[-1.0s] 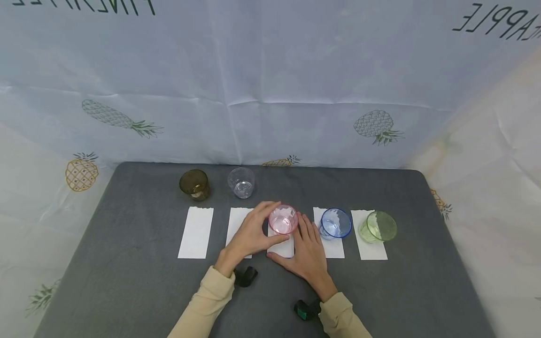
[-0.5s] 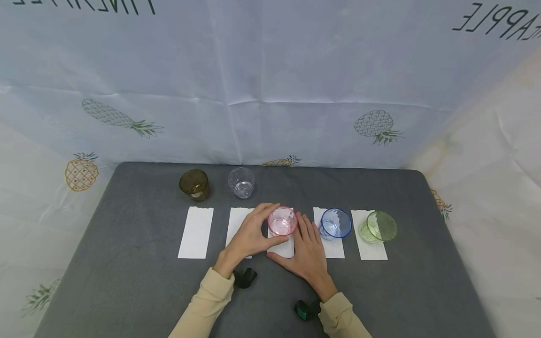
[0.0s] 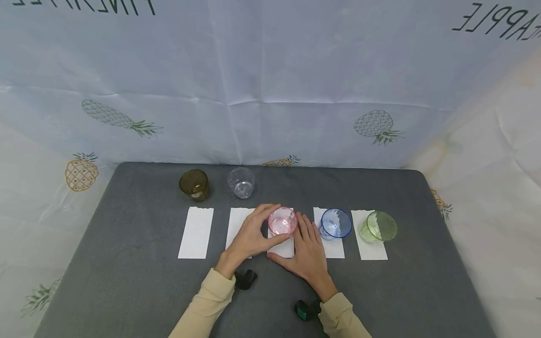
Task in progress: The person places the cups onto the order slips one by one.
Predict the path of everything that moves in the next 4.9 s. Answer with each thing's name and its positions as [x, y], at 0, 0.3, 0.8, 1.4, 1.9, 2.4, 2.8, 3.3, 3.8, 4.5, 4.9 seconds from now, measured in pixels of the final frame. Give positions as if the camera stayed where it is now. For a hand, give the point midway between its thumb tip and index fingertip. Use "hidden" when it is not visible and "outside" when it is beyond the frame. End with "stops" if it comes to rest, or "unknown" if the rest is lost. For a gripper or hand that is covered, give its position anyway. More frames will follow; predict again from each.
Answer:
left hand: [285, 223] [284, 223] [284, 224] [284, 223] [269, 219] [246, 206] [234, 191] [237, 182] stops
right hand: [282, 237] [282, 235] [282, 237] [285, 241] [287, 250] [271, 267] [244, 278] [235, 259] [236, 244] stops

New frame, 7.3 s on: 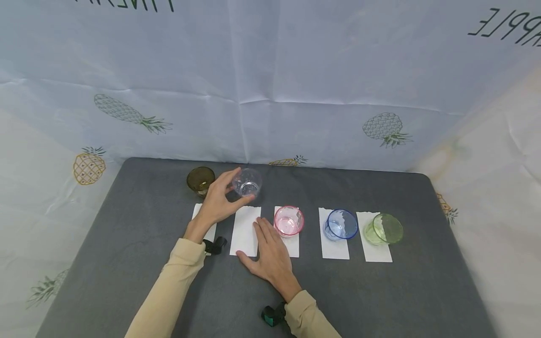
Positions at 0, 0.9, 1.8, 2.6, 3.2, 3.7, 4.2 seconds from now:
clear glass cup: [247, 183] [246, 197] [242, 213] [243, 221] stops
left hand: [245, 183] [244, 198] [240, 214] [240, 223] stops

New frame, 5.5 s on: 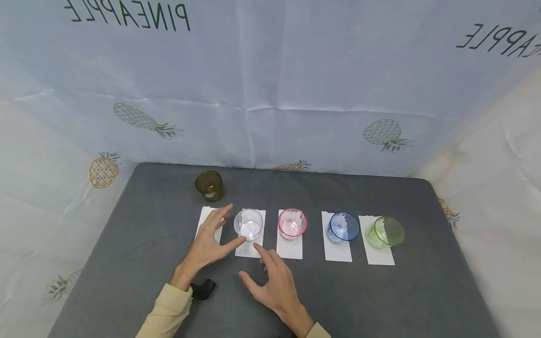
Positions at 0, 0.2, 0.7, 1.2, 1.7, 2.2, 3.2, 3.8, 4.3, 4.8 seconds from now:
brown glass cup: [210, 186] [210, 186] [210, 186] [210, 186] [210, 186] [209, 184] [206, 185] [201, 199] [200, 214] [201, 219]
left hand: [236, 224] [225, 220] [202, 202] [203, 190] [206, 185] [209, 184] [205, 183] [199, 200] [198, 216] [198, 221]
right hand: [246, 262] [239, 262] [220, 258] [212, 251] [211, 246] [213, 244] stops

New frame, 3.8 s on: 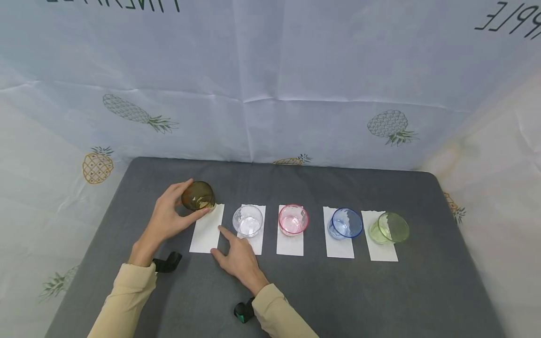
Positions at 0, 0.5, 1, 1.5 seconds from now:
brown glass cup: [198, 196] [197, 212] [198, 217] [200, 216]
left hand: [195, 197] [194, 214] [195, 219] [198, 217]

